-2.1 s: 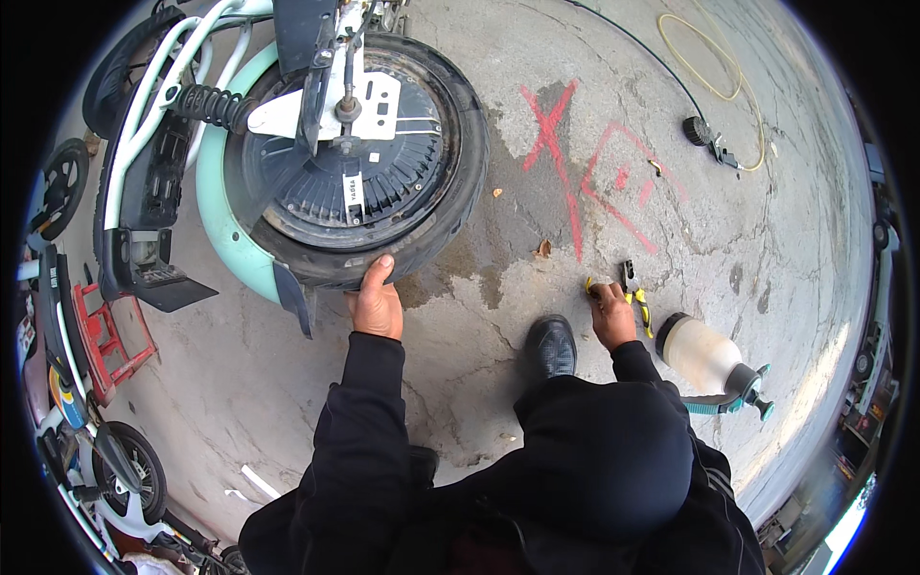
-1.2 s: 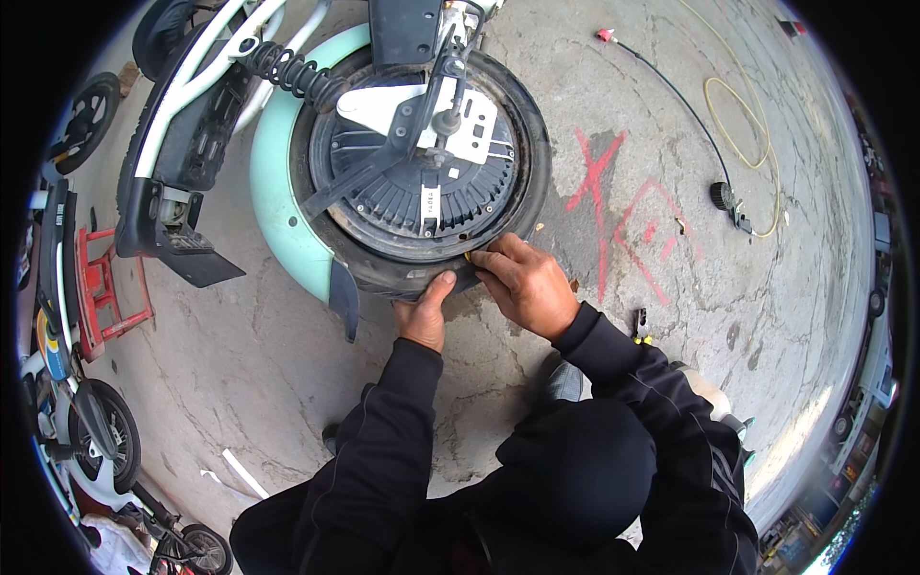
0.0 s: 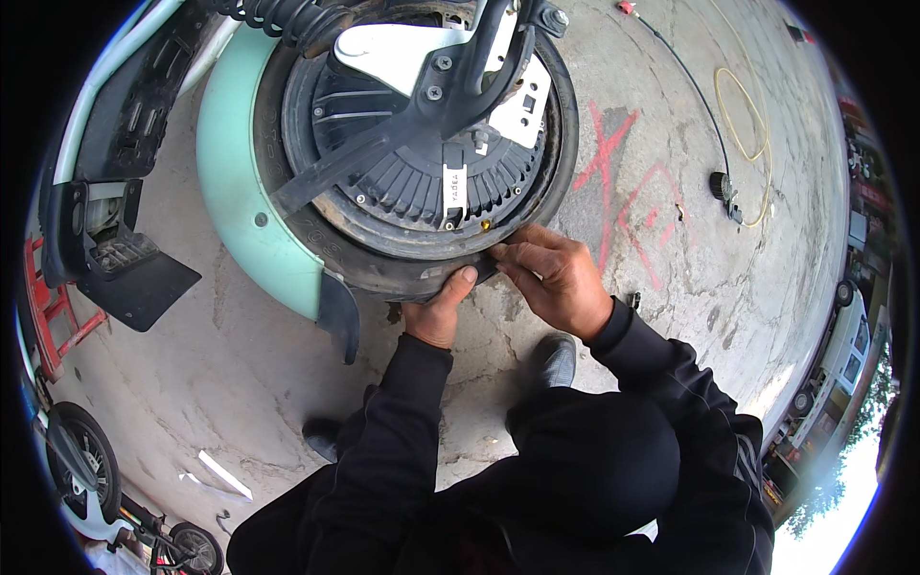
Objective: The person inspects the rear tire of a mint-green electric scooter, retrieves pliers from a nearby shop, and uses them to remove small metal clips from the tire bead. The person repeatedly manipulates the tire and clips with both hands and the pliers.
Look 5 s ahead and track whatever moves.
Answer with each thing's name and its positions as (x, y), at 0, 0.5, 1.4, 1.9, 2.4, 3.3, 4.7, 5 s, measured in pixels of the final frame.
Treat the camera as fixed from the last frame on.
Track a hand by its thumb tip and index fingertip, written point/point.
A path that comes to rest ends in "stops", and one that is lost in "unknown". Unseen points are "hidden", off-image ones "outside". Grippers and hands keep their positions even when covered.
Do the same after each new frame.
scooter rear wheel with black tire: (420, 144) (420, 140) (406, 159) (401, 163) (409, 146) (394, 147) (404, 138) (401, 134)
left hand: (468, 267)/(450, 234) (479, 276)/(469, 242) (490, 281)/(488, 250) (487, 281)/(481, 244) (482, 268)/(463, 228) (449, 270)/(434, 238) (462, 263)/(441, 226) (463, 262)/(436, 223)
right hand: (507, 268)/(498, 252) (507, 276)/(500, 257) (514, 275)/(508, 257) (500, 274)/(497, 257) (496, 266)/(499, 256) (480, 270)/(484, 252) (485, 247)/(495, 243) (493, 253)/(495, 243)

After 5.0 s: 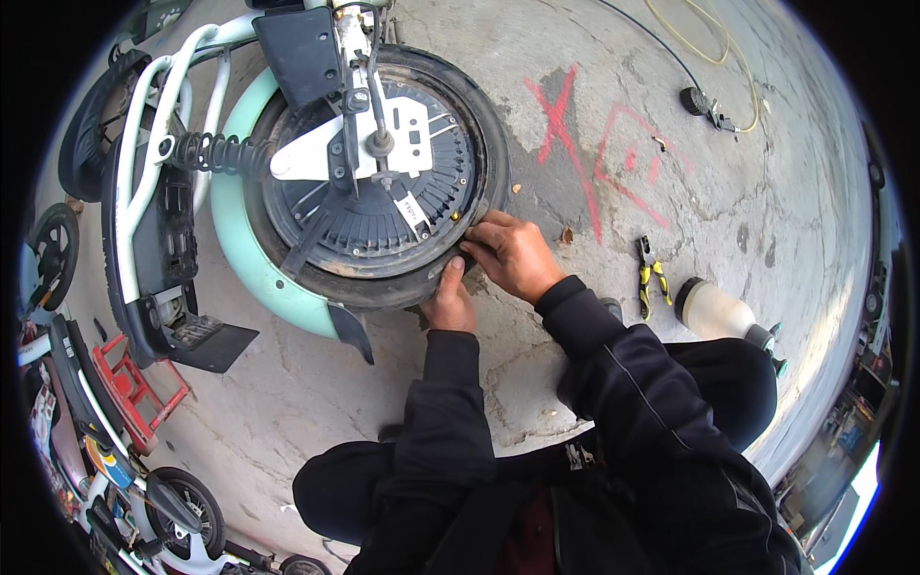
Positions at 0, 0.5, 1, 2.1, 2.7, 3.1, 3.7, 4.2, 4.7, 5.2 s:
yellow-and-black pliers: (650, 275) (650, 275) (650, 275) (650, 275) (650, 275) (638, 269) (658, 267) (635, 282) (626, 300) (626, 265)
brass tire valve stem: (456, 217) (453, 219) (454, 212) (445, 205) (449, 208) (438, 213) (435, 214) (444, 214) (453, 215) (453, 215)
small black rubber valve piece: hidden hidden hidden hidden hidden (623, 237) (666, 227) (627, 243) (662, 275) (701, 216)
left hand: (457, 261)/(428, 237) (445, 260)/(429, 238) (445, 255)/(428, 231) (442, 209)/(441, 198) (446, 210)/(445, 205) (428, 219)/(435, 208) (425, 222)/(429, 211) (519, 249)/(528, 211) (618, 274)/(622, 259) (551, 264)/(537, 280)
right hand: (469, 248)/(469, 239) (449, 255)/(458, 249) (450, 246)/(465, 245) (453, 221)/(463, 217) (626, 241)/(631, 232) (625, 297)/(639, 291) (651, 275)/(650, 285) (634, 302)/(643, 302) (630, 320)/(640, 309) (614, 291)/(603, 283)

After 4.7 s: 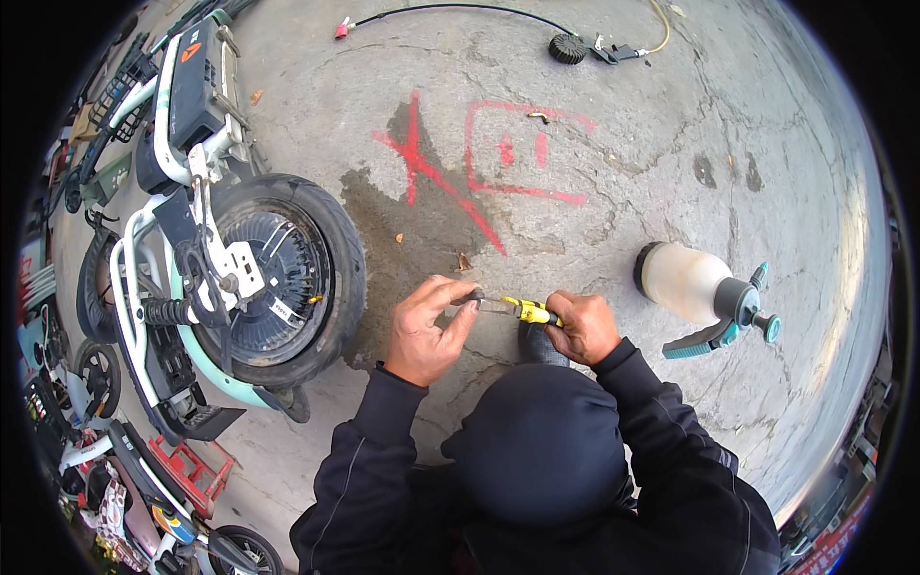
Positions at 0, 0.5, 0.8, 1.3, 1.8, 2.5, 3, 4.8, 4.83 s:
yellow-and-black pliers: (528, 310) (519, 273) (401, 313) (352, 324) (347, 320) (346, 304) (369, 308) (374, 313) (375, 314)
brass tire valve stem: (315, 299) (315, 299) (315, 299) (315, 299) (315, 299) (318, 308) (329, 302) stops
small black rubber valve piece: (476, 295) (451, 221) stops
left hand: (468, 300)/(468, 282) (420, 307)/(429, 320) (345, 338)/(354, 335) (357, 324)/(351, 322) (358, 325)/(347, 320) (357, 321)/(347, 314) (358, 321)/(345, 315) (353, 334)/(344, 324) (352, 334)/(343, 325)
right hand: (550, 328)/(555, 314) (519, 304)/(507, 299) (429, 333)/(402, 343) (375, 323)/(364, 360) (368, 322)/(372, 342) (364, 316)/(387, 317) (396, 339)/(410, 327) (394, 330)/(415, 322) (394, 330)/(414, 323)

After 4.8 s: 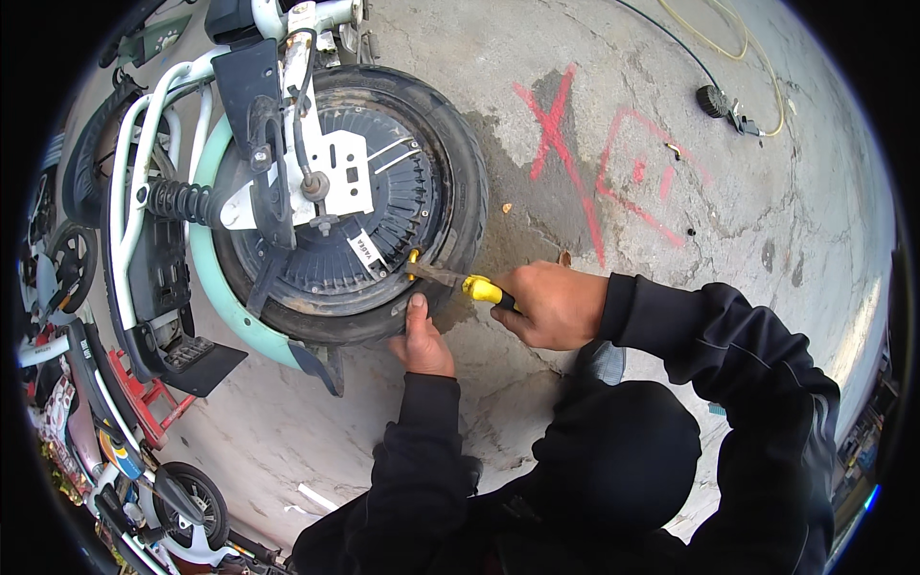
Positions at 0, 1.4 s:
yellow-and-black pliers: (479, 289) (657, 242)
brass tire valve stem: (414, 260) (429, 237)
left hand: (418, 298)/(403, 282) (429, 281)/(407, 267)
right hand: (501, 316)/(518, 313) (647, 281)/(654, 271)

